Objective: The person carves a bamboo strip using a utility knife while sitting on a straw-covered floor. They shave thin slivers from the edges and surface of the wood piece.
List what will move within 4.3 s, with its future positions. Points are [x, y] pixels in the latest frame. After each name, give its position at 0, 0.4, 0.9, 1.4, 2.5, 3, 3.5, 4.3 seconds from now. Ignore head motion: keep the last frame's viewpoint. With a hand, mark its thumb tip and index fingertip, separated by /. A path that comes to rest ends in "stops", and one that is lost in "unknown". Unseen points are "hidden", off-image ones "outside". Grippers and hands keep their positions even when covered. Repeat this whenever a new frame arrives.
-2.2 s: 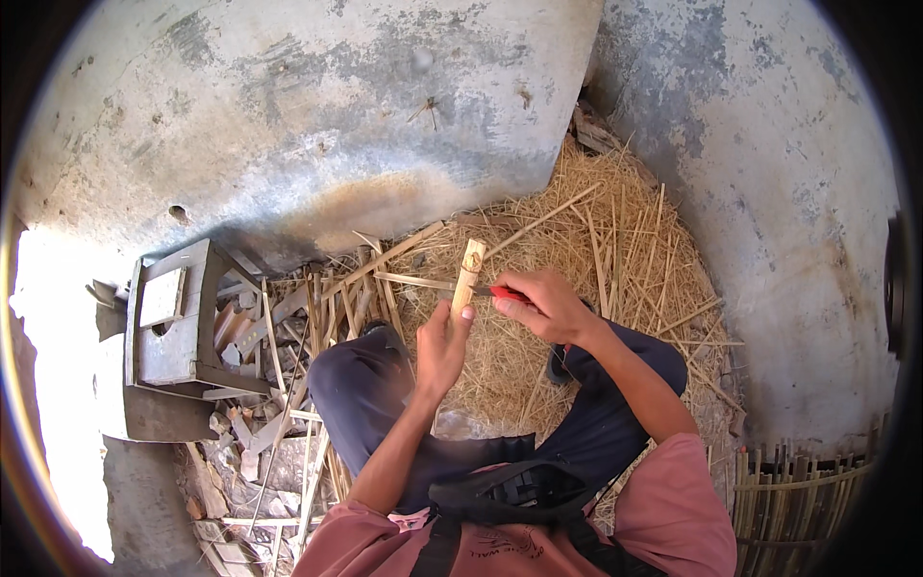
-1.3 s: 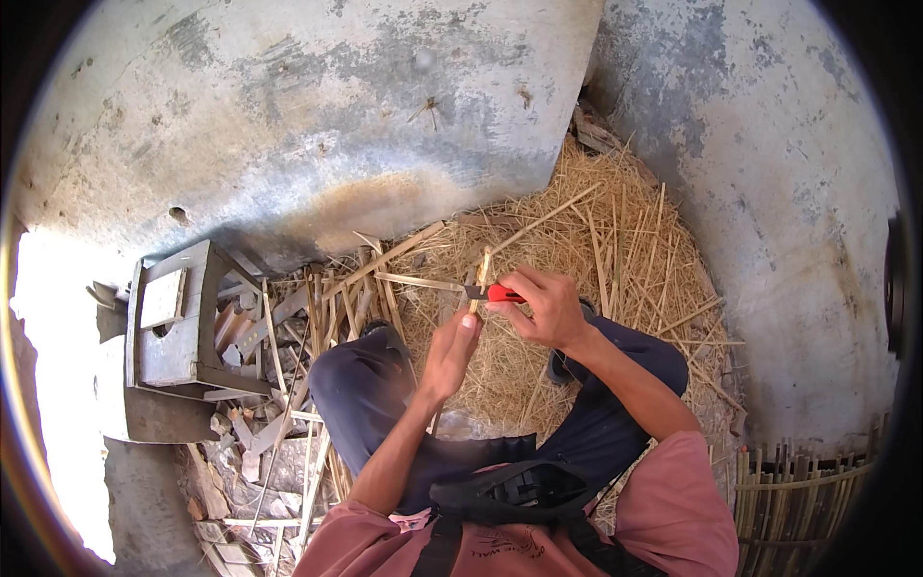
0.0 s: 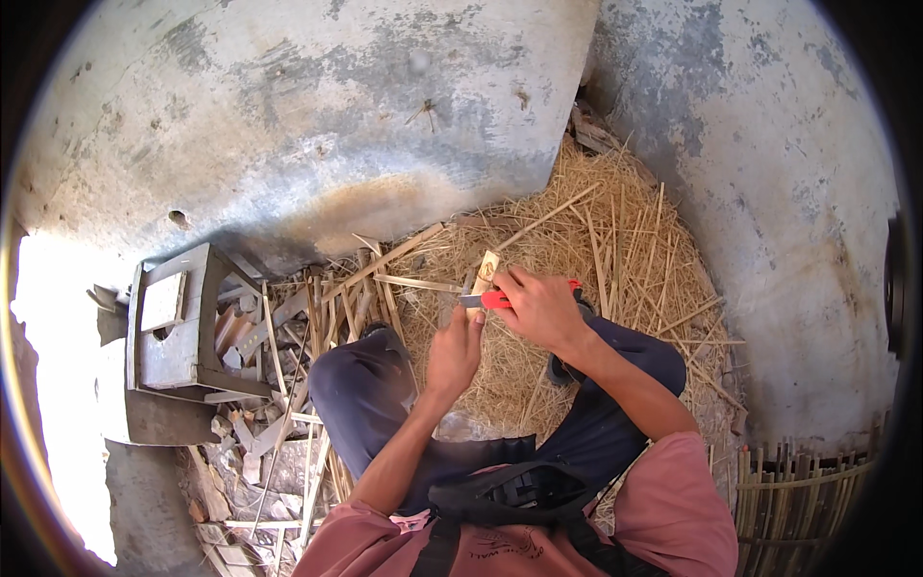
flat bamboo strip: [479, 290] [489, 311] [500, 311] [515, 311] [493, 298] [497, 299] [502, 304] [486, 300]
red and black utility knife: [502, 299] [519, 298] [539, 288] [580, 265] [550, 261] [557, 261] [585, 244] [554, 250]
left hand: [478, 316]/[469, 320] [487, 323]/[482, 331] [494, 327]/[491, 347] [499, 322]/[493, 343] [481, 314]/[477, 330] [483, 315]/[478, 332] [483, 317]/[481, 345] [464, 312]/[481, 340]
right hand: [497, 303]/[504, 287] [510, 306]/[518, 300] [523, 306]/[534, 304] [577, 285]/[582, 297] [518, 269]/[538, 259] [524, 270]/[541, 264] [554, 248]/[560, 250] [532, 262]/[541, 238]

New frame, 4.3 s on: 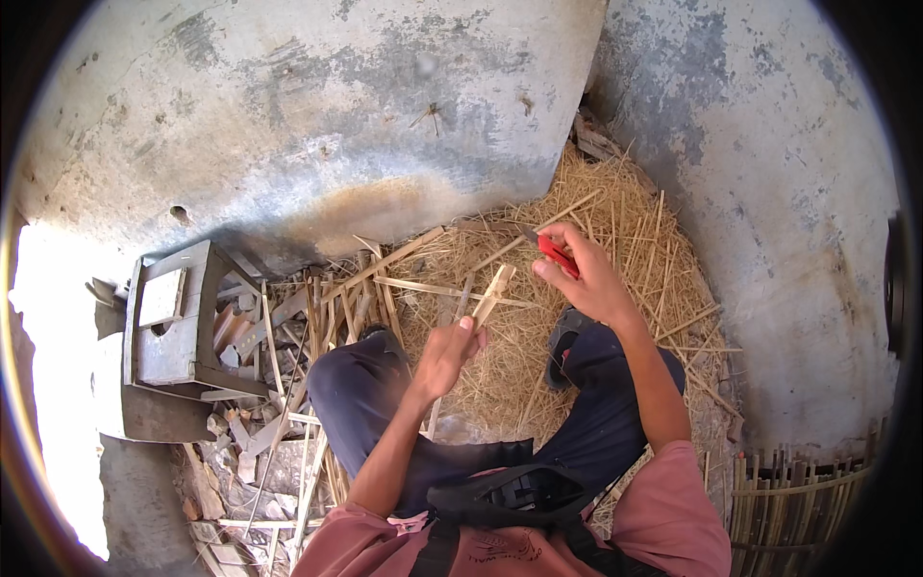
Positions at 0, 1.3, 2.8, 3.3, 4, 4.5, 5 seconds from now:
flat bamboo strip: [487, 303] [476, 300] [493, 304] [475, 294] [467, 299] [471, 297] [479, 299]
red and black utility knife: [557, 255] [514, 287] [542, 261] [518, 279] [494, 298] stops
left hand: [466, 315]/[482, 343] [476, 313]/[467, 326] [477, 320]/[490, 312] [466, 315]/[480, 303] [464, 316]/[466, 317] stops
right hand: [534, 266]/[544, 243] [502, 294]/[510, 279] [505, 276]/[507, 259] [517, 283]/[515, 278] [490, 304]/[503, 301] [488, 300]/[503, 295] [490, 297]/[510, 302]

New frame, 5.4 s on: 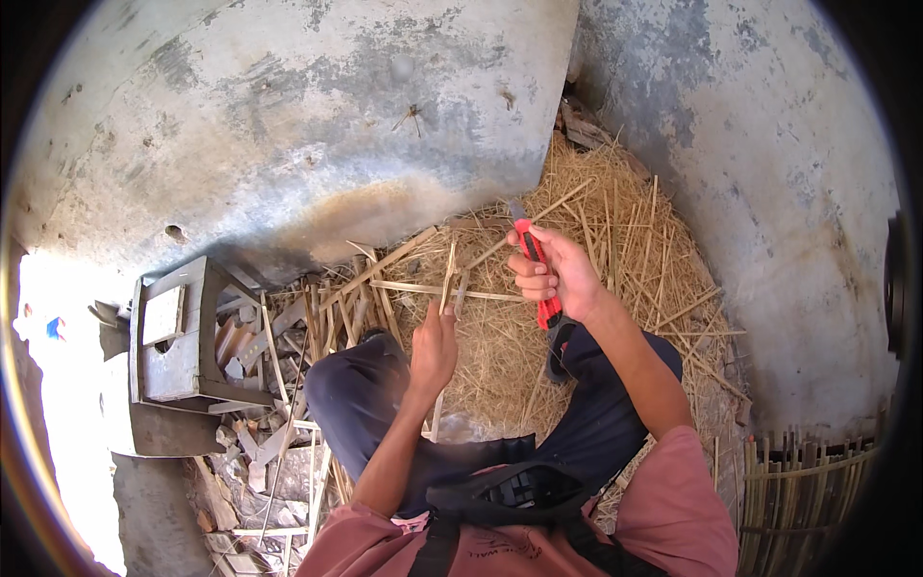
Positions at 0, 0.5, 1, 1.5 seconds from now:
flat bamboo strip: [446, 291] [450, 298] [457, 290] [475, 312]
red and black utility knife: [537, 264] [518, 269] [505, 269] [507, 269]
left hand: [449, 309]/[447, 312] [471, 318]/[469, 322] [446, 309]/[467, 316] [458, 315]/[459, 310]
right hand: [531, 233]/[514, 249] [515, 255]/[494, 236] [489, 270]/[475, 252] [476, 287]/[477, 284]

